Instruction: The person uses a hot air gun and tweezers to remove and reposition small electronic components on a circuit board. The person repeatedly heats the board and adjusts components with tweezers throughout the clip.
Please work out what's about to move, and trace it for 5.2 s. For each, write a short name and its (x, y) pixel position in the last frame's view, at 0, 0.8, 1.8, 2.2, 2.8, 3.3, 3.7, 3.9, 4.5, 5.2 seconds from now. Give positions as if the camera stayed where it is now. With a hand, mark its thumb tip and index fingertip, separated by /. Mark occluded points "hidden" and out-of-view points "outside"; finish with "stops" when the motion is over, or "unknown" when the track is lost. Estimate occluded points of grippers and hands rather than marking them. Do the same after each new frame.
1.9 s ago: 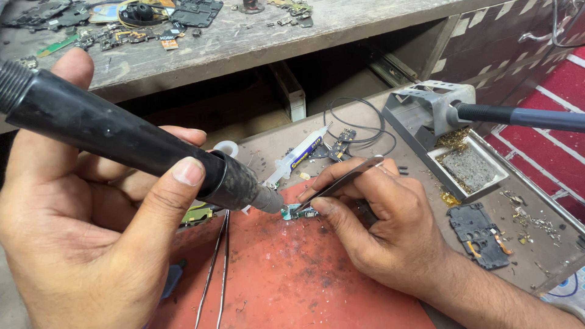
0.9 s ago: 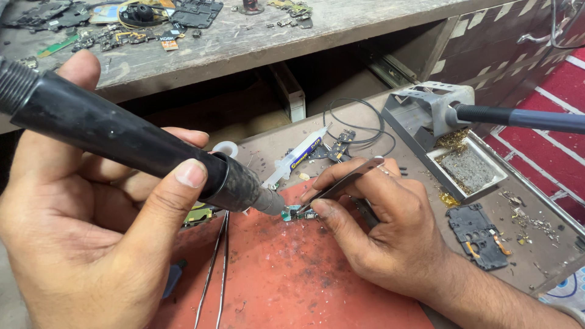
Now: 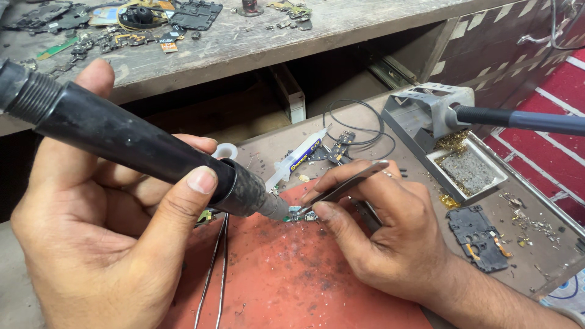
black hot air gun: (149, 152) (134, 143) (152, 151) (136, 146) stops
left hand: (200, 169)/(102, 70) (192, 161)/(73, 54) (208, 173)/(108, 67) (196, 164)/(85, 59) (194, 165)/(82, 63) (194, 167)/(84, 63) (195, 166)/(89, 65) (196, 168)/(90, 65) stops
right hand: (325, 209)/(321, 195) (327, 203)/(321, 190) (327, 198)/(326, 181) (327, 197)/(327, 182) (327, 199)/(326, 186) (329, 201)/(329, 185) (326, 204)/(323, 188) (327, 201)/(327, 184) (329, 200)/(329, 185) (329, 196)/(332, 176)

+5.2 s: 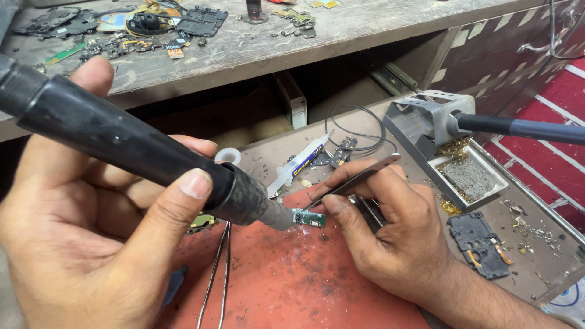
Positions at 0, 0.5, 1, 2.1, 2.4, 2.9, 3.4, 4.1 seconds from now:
black hot air gun: (144, 154) (127, 150) (137, 156) (143, 159) (164, 164) (135, 155) (127, 153) (130, 154)
metal tweezers: (352, 182) (354, 181) (351, 185) (371, 177) (367, 168) (354, 183) (346, 188) (350, 186)
left hand: (197, 177)/(98, 71) (187, 162)/(49, 57) (206, 167)/(89, 85) (203, 168)/(79, 72) (215, 185)/(110, 88) (192, 164)/(64, 77) (185, 164)/(50, 76) (183, 169)/(52, 74)
right hand: (331, 202)/(333, 182) (332, 201)/(334, 182) (329, 205)/(331, 189) (344, 192)/(347, 172) (348, 185)/(349, 166) (332, 201)/(328, 191) (328, 209)/(320, 196) (329, 207)/(326, 199)

